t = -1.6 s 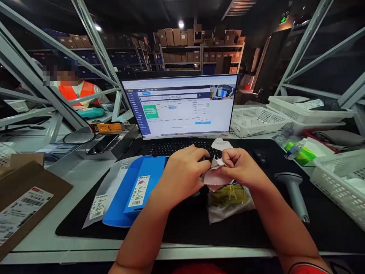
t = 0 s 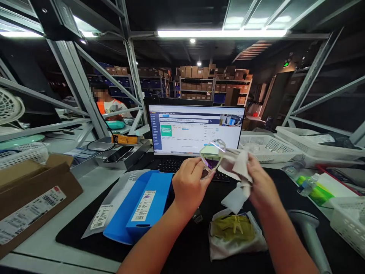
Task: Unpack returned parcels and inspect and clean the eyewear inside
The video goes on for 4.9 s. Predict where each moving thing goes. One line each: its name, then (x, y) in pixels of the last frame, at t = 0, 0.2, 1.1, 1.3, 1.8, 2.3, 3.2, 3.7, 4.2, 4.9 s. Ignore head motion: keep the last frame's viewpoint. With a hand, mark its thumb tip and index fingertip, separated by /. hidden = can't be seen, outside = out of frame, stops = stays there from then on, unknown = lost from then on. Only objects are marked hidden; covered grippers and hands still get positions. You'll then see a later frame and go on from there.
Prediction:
clear-framed sports glasses: (214, 156) (213, 157) (223, 165) (231, 174) (234, 180) (233, 178) (229, 171) (236, 177) (231, 177) (228, 174)
pale cleaning cloth: (241, 167) (226, 178) (224, 179) (240, 182) (247, 183) (245, 180) (240, 176) (248, 180) (243, 180) (239, 176)
left hand: (211, 169)/(206, 165) (212, 169)/(206, 166) (214, 176)/(216, 173) (230, 188)/(232, 182) (232, 191)/(233, 186) (231, 188)/(232, 184) (224, 179)/(225, 175) (229, 185)/(229, 182) (228, 182)/(227, 178) (228, 186)/(229, 182)
right hand: (246, 162)/(245, 152) (229, 169)/(228, 155) (219, 178)/(234, 184) (242, 167)/(252, 173) (248, 167)/(250, 168) (243, 167)/(245, 165) (238, 171)/(252, 179) (251, 166)/(252, 163) (240, 171)/(248, 172) (239, 165)/(240, 164)

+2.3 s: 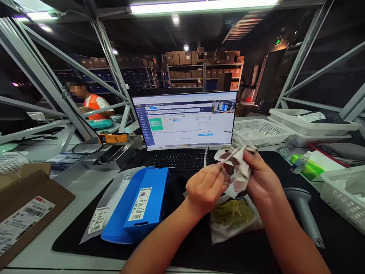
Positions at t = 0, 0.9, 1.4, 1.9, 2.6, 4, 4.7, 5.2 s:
clear-framed sports glasses: (228, 166) (223, 160) (231, 165) (226, 165) (223, 163) (220, 159) (219, 158) (225, 161)
pale cleaning cloth: (240, 167) (235, 164) (243, 167) (238, 167) (234, 164) (215, 169) (215, 168) (238, 162)
left hand: (226, 177)/(227, 172) (219, 168)/(219, 164) (225, 174)/(224, 171) (223, 171)/(222, 167) (223, 174)/(224, 171) (208, 167)/(211, 173) (211, 167)/(213, 171) (219, 171)/(219, 169)
right hand: (238, 154)/(239, 152) (233, 159)/(247, 165) (246, 152)/(247, 149) (235, 158)/(243, 159) (233, 152)/(235, 151) (212, 167)/(228, 178) (215, 166)/(228, 175) (238, 151)/(237, 150)

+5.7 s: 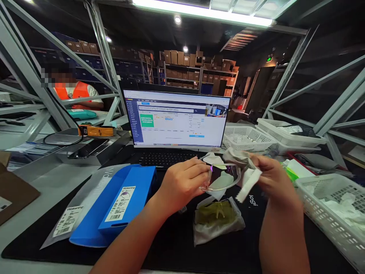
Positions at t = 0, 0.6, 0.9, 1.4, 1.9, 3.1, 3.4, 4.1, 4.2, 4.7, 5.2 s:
clear-framed sports glasses: (221, 177) (214, 181) (217, 185) (217, 170) (201, 155) (212, 156) (213, 158) (180, 148) (181, 151) (196, 156) (229, 164)
pale cleaning cloth: (245, 171) (226, 193) (233, 193) (241, 161) (203, 170) (216, 168) (232, 155) (249, 177) (249, 177) (249, 177) hidden
left hand: (209, 181)/(209, 180) (211, 195)/(207, 196) (206, 190)/(208, 189) (206, 178)/(206, 177) (195, 171)/(199, 162) (204, 171)/(209, 168) (202, 173)/(207, 165) (191, 154)/(183, 149) (190, 153)/(183, 150) (203, 157)/(202, 160) (217, 183)/(214, 181)
right hand: (237, 175)/(254, 179) (215, 182)/(235, 181) (227, 187)/(245, 180) (242, 157)/(259, 162) (200, 169)/(215, 177) (218, 157)/(222, 157) (235, 150)/(242, 155) (214, 167)/(207, 154) (207, 168)/(201, 158) (218, 167)/(213, 163) (237, 166)/(234, 167)

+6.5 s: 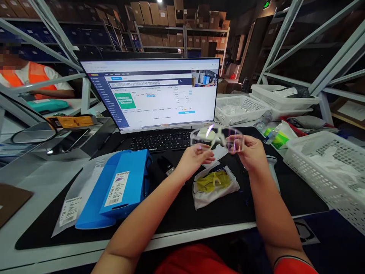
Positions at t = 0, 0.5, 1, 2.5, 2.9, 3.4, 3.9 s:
clear-framed sports glasses: (217, 139) (236, 126) (235, 127) (223, 133) (210, 143) (204, 158) (197, 164)
grey drawstring pouch: (215, 192) (215, 192) (215, 192) (169, 160) (167, 165) (170, 167) (165, 167)
yellow spare lens in sleeve: (213, 181) (224, 178) (220, 154) (212, 160) stops
left hand: (216, 154)/(211, 151) (216, 177)/(216, 175) (213, 155)/(212, 152) (156, 176)/(162, 173) (168, 181)/(167, 179) (174, 183)/(173, 186) (165, 174)/(167, 178)
right hand: (233, 140)/(231, 138) (248, 130)/(247, 130) (247, 129)/(244, 131) (232, 137)/(233, 136) (222, 147)/(223, 143) (216, 157)/(215, 154) (212, 164)/(210, 161)

